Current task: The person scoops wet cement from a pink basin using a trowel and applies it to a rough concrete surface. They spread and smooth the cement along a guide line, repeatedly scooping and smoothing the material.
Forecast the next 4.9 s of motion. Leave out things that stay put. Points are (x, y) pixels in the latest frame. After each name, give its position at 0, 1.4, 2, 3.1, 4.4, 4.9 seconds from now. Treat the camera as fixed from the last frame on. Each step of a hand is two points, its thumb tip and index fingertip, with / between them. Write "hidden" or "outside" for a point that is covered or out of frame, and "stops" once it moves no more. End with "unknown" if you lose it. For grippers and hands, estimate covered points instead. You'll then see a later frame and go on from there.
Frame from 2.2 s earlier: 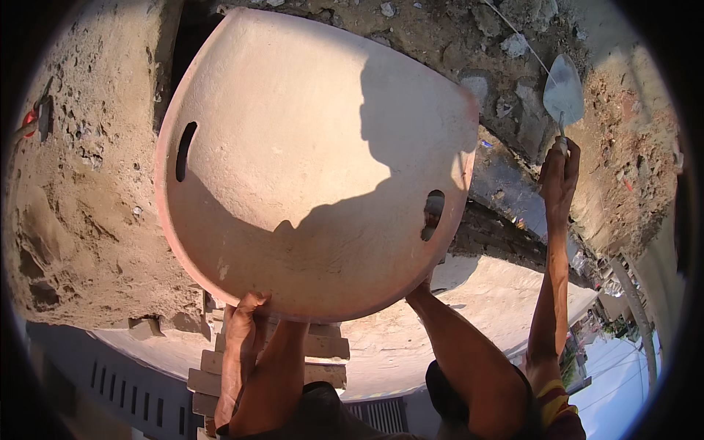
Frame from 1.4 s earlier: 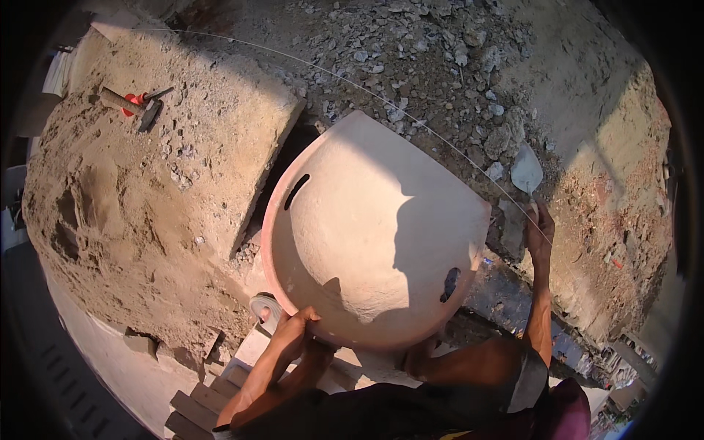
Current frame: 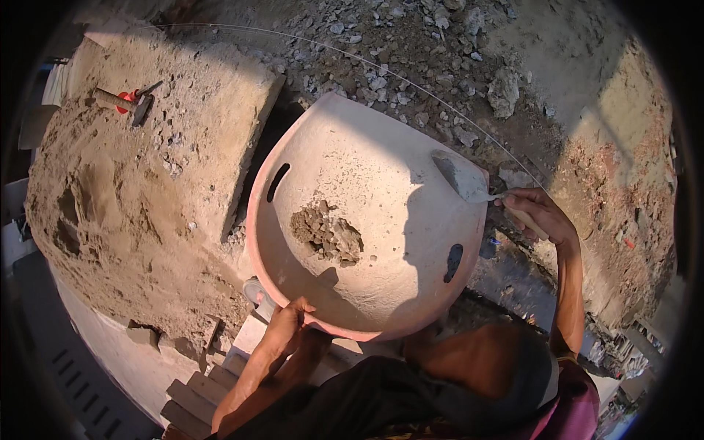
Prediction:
pink plastic scoop basin: (363, 218) (369, 207) (368, 205) stops
metal trowel with wooden handle: (469, 184) (456, 143) (427, 139) (506, 143) (469, 131) (453, 94)
left hand: (310, 305)/(306, 296) (316, 296)/(312, 292) (316, 291)/(315, 292) (320, 288)/(318, 289) (316, 292)/(318, 289) (322, 286)/(322, 286)
right hand: (509, 198)/(501, 207) (493, 156)/(489, 163) (474, 153)/(467, 157) (537, 167)/(530, 168) (498, 136)/(494, 145) (473, 106)/(474, 100)

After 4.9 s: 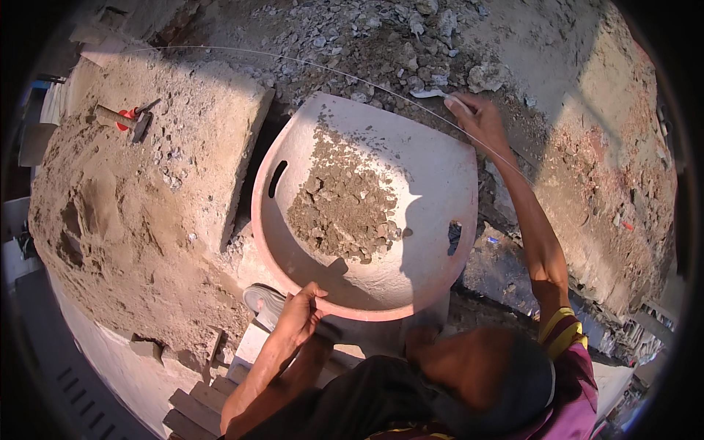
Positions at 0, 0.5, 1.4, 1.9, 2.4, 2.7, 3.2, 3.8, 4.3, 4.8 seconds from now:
pink plastic scoop basin: (363, 207) (365, 206) (363, 206) (361, 205) (361, 205) (339, 225) (325, 253) stops
metal trowel with wooden handle: (429, 95) (498, 102) (420, 89) (433, 99) (473, 133) (443, 133) (334, 131) (307, 120) (334, 99) (378, 138)
left hand: (319, 291)/(319, 290) (321, 292)/(321, 293) (324, 293)/(321, 291) (324, 289)/(321, 294) (321, 294)/(322, 291) (297, 322)/(297, 317) (284, 352)/(282, 349) stops
right hand: (449, 102)/(451, 98) (517, 111)/(514, 113) (440, 87)/(445, 97) (460, 137)/(470, 127) (466, 176)/(476, 163) (451, 175)/(456, 170) (369, 134)/(375, 127) (332, 124)/(347, 115) (346, 101)/(363, 98) (406, 129)/(415, 117)

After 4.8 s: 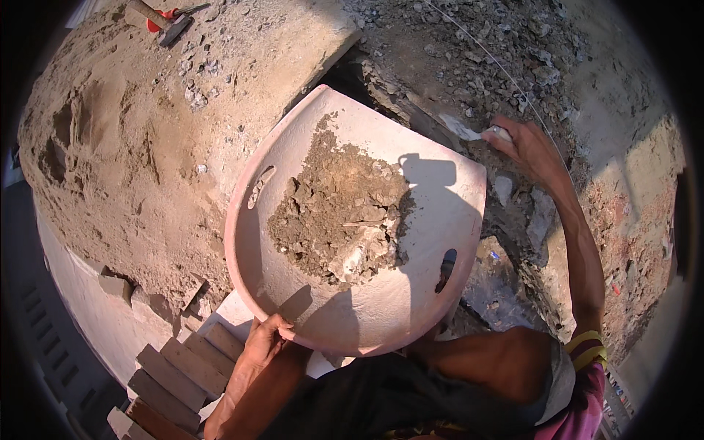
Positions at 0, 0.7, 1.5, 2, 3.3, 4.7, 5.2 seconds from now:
pink plastic scoop basin: (352, 222) (373, 207) (371, 212) (312, 199) (234, 99) (233, 96) (228, 99)
metal trowel with wooden handle: (456, 125) (499, 67) (470, 136) (438, 70) (466, 39) (428, 65) (448, 61)
left hand: (285, 322)/(283, 317) (294, 297)/(292, 279) (298, 299)/(290, 279) (228, 305)/(224, 287) (136, 151)/(147, 149) (129, 160)/(148, 153) (128, 162)/(146, 154)
right hand: (491, 130)/(498, 122) (520, 88)/(531, 84) (486, 170)/(498, 155) (458, 153)/(469, 132) (480, 38)/(491, 43) (453, 67)/(464, 70) (467, 60)/(474, 66)

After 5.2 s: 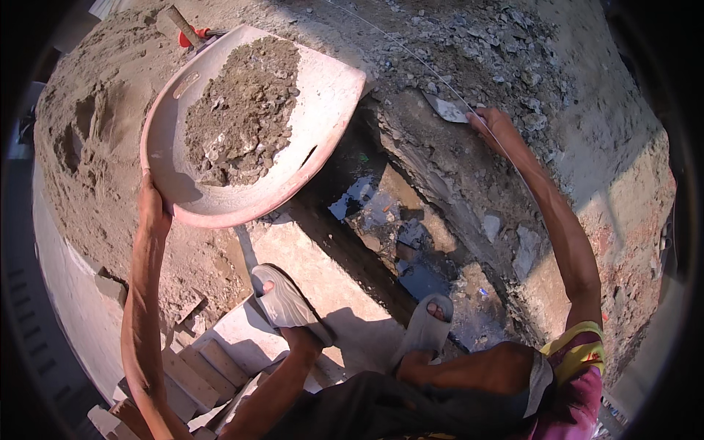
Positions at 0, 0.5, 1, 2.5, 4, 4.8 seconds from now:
metal trowel with wooden handle: (449, 110) (453, 79) (467, 3) (562, 220) (504, 161) (521, 103)
right hand: (466, 110)/(472, 114) (472, 77)/(483, 88) (483, 22)/(493, 16) (558, 239)/(563, 238) (519, 171)/(521, 177) (533, 102)/(533, 114)

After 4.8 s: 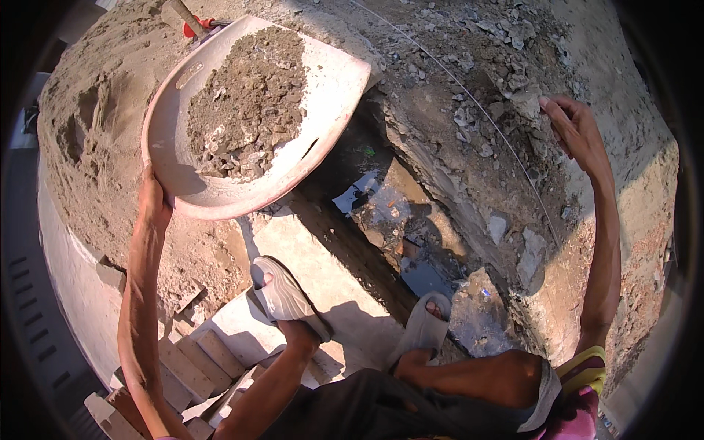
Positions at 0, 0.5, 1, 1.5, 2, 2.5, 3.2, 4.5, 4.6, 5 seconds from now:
metal trowel with wooden handle: (526, 101) (509, 81) (412, 149) (481, 179) (504, 115) (482, 104) (452, 90) (427, 88) (423, 74) (423, 79)
right hand: (538, 99)/(538, 113) (538, 104)/(539, 111) (451, 153)/(460, 168) (509, 174)/(516, 185) (521, 121)/(523, 129) (472, 42)/(480, 40) (469, 100)/(475, 100) (444, 102)/(450, 107) (439, 82)/(447, 88) (440, 79)/(452, 96)

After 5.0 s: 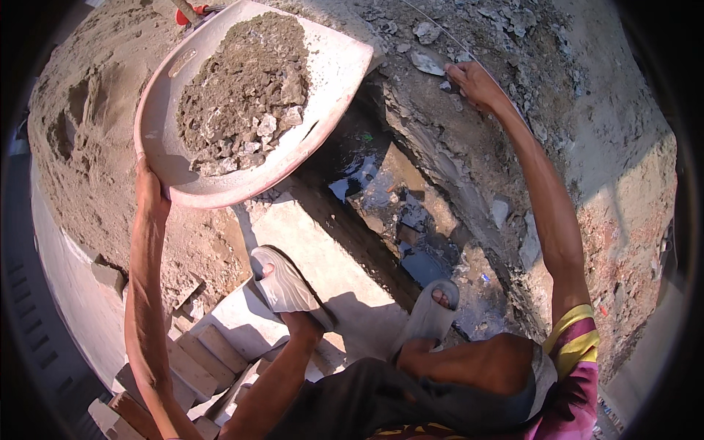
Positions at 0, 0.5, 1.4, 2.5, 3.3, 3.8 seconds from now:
metal trowel with wooden handle: (428, 64) (428, 51) (310, 17) (507, 111) (521, 83) (518, 121)
right hand: (445, 63)/(457, 81) (441, 52)/(451, 65) (329, 31)/(349, 13) (528, 119)/(535, 119) (553, 106)/(552, 108) (540, 131)/(547, 128)

